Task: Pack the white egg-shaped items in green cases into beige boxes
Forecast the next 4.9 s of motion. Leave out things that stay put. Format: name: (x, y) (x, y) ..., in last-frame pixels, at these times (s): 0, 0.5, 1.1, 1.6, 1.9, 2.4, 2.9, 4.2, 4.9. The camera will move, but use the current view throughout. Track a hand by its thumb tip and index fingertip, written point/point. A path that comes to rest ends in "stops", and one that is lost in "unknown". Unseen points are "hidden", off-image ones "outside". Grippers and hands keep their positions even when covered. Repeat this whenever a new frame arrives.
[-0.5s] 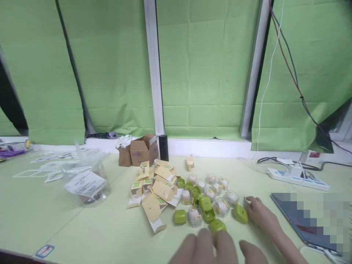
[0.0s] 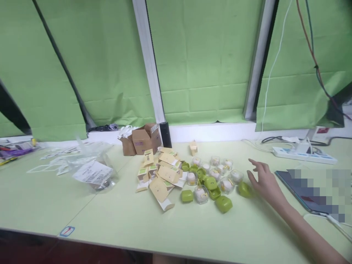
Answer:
green plastic case: (223, 204) (232, 201) (245, 197) (240, 184) stops
small green case shell: (187, 196) (187, 196) (197, 173) (200, 171) (207, 176) (208, 176) (208, 178) (210, 179) (193, 169)
clear plastic cover: (201, 195) (201, 195) (201, 195) (201, 195) (201, 195) (201, 195) (201, 195) hidden (217, 172)
white egg-shaped item: (201, 194) (201, 194) (201, 194) (201, 194) (201, 194) hidden hidden hidden (217, 174)
small yellow loop strap: (204, 197) hidden hidden (215, 179) (209, 177) hidden hidden (201, 176) hidden
right hand: (250, 172)/(250, 161) (203, 207)/(195, 189) (218, 189)/(219, 189) (215, 179)/(215, 180) (209, 177)/(207, 177) (210, 179)/(207, 180) (212, 179)/(208, 182) (209, 187)/(207, 170) (220, 165)/(209, 171)

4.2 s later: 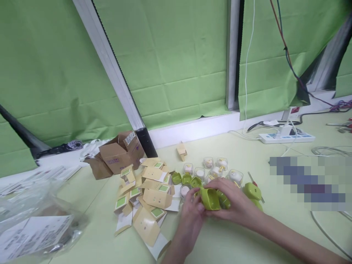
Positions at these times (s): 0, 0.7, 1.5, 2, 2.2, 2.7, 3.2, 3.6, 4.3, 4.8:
small green case shell: (211, 199) (185, 189) (197, 193) (206, 206) (205, 210) (205, 215) (202, 207) (201, 213) (215, 193) (222, 204)
clear plastic cover: hidden (217, 188) (217, 214) (217, 214) (217, 214) (217, 214) (217, 214) (217, 214) (217, 214) (218, 221)
white egg-shaped item: hidden (218, 190) (217, 182) (214, 204) (212, 209) (212, 213) (204, 206) (205, 212) (215, 191) (234, 205)
small yellow loop strap: (198, 194) hidden hidden hidden hidden hidden hidden hidden hidden (227, 197)
left hand: (201, 200)/(201, 190) (181, 192)/(183, 182) (190, 190)/(195, 183) (204, 197)/(215, 199) (205, 200)/(218, 206) (205, 201)/(215, 209) (210, 206)/(206, 194) (215, 216)/(207, 208) (219, 223)/(202, 197) (225, 237)/(213, 206)
right hand: (211, 213)/(205, 188) (219, 177)/(206, 187) (218, 183)/(211, 178) (211, 213)/(203, 200) (210, 217)/(200, 202) (210, 220)/(196, 208) (210, 219)/(200, 189) (215, 218)/(213, 212) (218, 203)/(213, 187) (234, 216)/(212, 198)

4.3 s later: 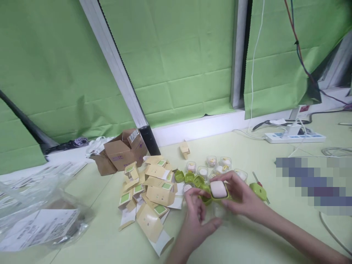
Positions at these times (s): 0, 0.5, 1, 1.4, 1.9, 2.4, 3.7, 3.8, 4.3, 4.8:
small green case shell: (219, 192) (226, 203) (226, 220) (224, 221) (223, 224) (226, 168) hidden hidden hidden hidden
clear plastic cover: (221, 213) (221, 220) (221, 229) (223, 230) (222, 233) hidden hidden hidden hidden hidden
white egg-shaped item: (218, 189) (238, 204) hidden hidden hidden hidden hidden hidden hidden hidden
small yellow loop strap: hidden (231, 196) (227, 213) (225, 216) (222, 221) (232, 167) hidden hidden hidden hidden
beige box with green label: (150, 223) (150, 223) (150, 223) (150, 223) (143, 221) (233, 205) (200, 187) (199, 188) (204, 191) (208, 215)
left hand: (222, 222)/(205, 195) (228, 235)/(217, 205) (235, 245)/(217, 202) (175, 214)/(173, 204) (144, 220)/(125, 218) (228, 216)/(218, 184) (197, 188)/(200, 181) (199, 188)/(201, 182) (209, 196)/(204, 182) (213, 227)/(203, 194)
right hand: (221, 202)/(217, 185) (238, 215)/(215, 197) (241, 232)/(213, 221) (232, 238)/(210, 220) (232, 241)/(211, 223) (228, 169)/(222, 162) (217, 218)/(205, 211) (215, 216)/(203, 207) (218, 206)/(214, 184) (229, 249)/(208, 197)

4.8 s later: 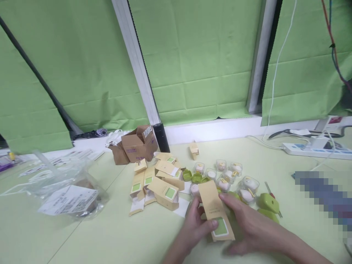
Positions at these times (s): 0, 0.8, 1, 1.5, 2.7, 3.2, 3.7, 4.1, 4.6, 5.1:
beige box with green label: (216, 213) (221, 219) (220, 218) (250, 153) (251, 158) stops
small green case shell: (215, 192) (215, 192) (215, 192) (215, 192) (215, 192) (215, 192) (216, 189) (219, 179) (226, 188) (228, 194)
clear plastic cover: (195, 191) (195, 191) (195, 191) (195, 191) (197, 203) hidden hidden hidden (197, 200) (197, 200)
white egg-shaped item: (195, 189) (195, 189) (195, 189) (195, 189) (236, 199) (236, 200) (248, 188) (248, 189) hidden hidden
small yellow loop strap: hidden hidden hidden (225, 180) (225, 180) (225, 180) (225, 179) (231, 180) (227, 188) (223, 194)
left hand: (220, 226)/(211, 194) (221, 233)/(213, 203) (222, 233)/(218, 206) (194, 193)/(191, 181) (195, 212)/(197, 196) (200, 196)/(204, 194) (220, 194)/(224, 178) (218, 180)/(216, 176) (225, 192)/(225, 183) (223, 192)/(226, 189)
right hand: (233, 251)/(216, 198) (218, 202)/(213, 203) (224, 238)/(210, 207) (246, 151)/(245, 147) (230, 190)/(230, 195) (230, 188)/(232, 200) (234, 181)/(228, 178) (232, 182)/(229, 175) (232, 189)/(229, 189) (232, 193)/(229, 195)

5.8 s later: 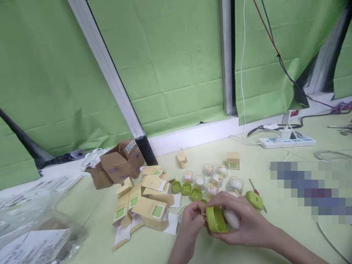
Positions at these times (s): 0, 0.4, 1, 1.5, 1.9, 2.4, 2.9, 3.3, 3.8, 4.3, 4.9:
small green case shell: (216, 219) (215, 200) (208, 213) (205, 219) (203, 219) (205, 227) (201, 224) (201, 214) (204, 226) stops
white egg-shaped item: (232, 218) (231, 204) (224, 192) (212, 217) (211, 216) (214, 224) (209, 224) (207, 222) (210, 227) (209, 225) (212, 224)
small yellow loop strap: (204, 215) (206, 197) hidden hidden hidden hidden hidden hidden hidden hidden hidden
left hand: (211, 216)/(206, 217) (192, 207)/(193, 202) (199, 203)/(210, 200) (205, 205)/(217, 209) (201, 204)/(216, 208) (205, 212)/(213, 215) unknown
right hand: (219, 232)/(206, 209) (216, 210)/(213, 195) (220, 195)/(213, 184) (214, 231)/(203, 211) (214, 226)/(204, 207) (214, 228)/(199, 217) (207, 237)/(196, 215) (213, 226)/(213, 219) (216, 237)/(222, 232) (217, 239)/(220, 227) (219, 235)/(226, 227)

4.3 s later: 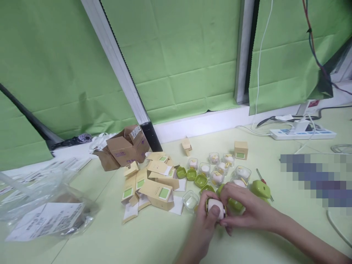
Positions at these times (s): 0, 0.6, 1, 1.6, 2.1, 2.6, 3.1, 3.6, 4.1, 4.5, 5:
small green case shell: (212, 208) (214, 209) (211, 206) (220, 190) (218, 220) (219, 224) (217, 208) (223, 175) (224, 171) hidden hidden
clear plastic cover: (191, 200) (191, 200) (191, 200) (198, 208) (212, 228) (218, 232) (213, 217) (219, 182) hidden hidden hidden
white egg-shaped item: (216, 208) (219, 208) (216, 204) (214, 195) hidden hidden hidden hidden hidden hidden hidden
small yellow loop strap: hidden hidden hidden (229, 186) (218, 214) (217, 219) (218, 203) (227, 173) (229, 168) hidden hidden
beige box with green label: (158, 195) (158, 195) (158, 195) (158, 195) (158, 195) (160, 197) (183, 220) (213, 226) (224, 210) (216, 207) (198, 193)
left hand: (218, 207)/(219, 203) (224, 211)/(220, 204) (219, 205)/(216, 199) (202, 220)/(198, 193) (227, 244)/(210, 198) (166, 198)/(155, 192) (183, 219)/(163, 205) (214, 223)/(204, 202) (222, 212)/(213, 191) (217, 205)/(214, 185) (195, 188)/(198, 179)
right hand: (223, 221)/(227, 211) (225, 218)/(233, 212) (222, 215)/(226, 205) (224, 199)/(216, 180) (230, 230)/(207, 216) (226, 237)/(207, 219) (221, 220)/(208, 199) (221, 181)/(219, 166) (226, 175)/(220, 172) (220, 182)/(216, 190) (216, 219)/(206, 212)

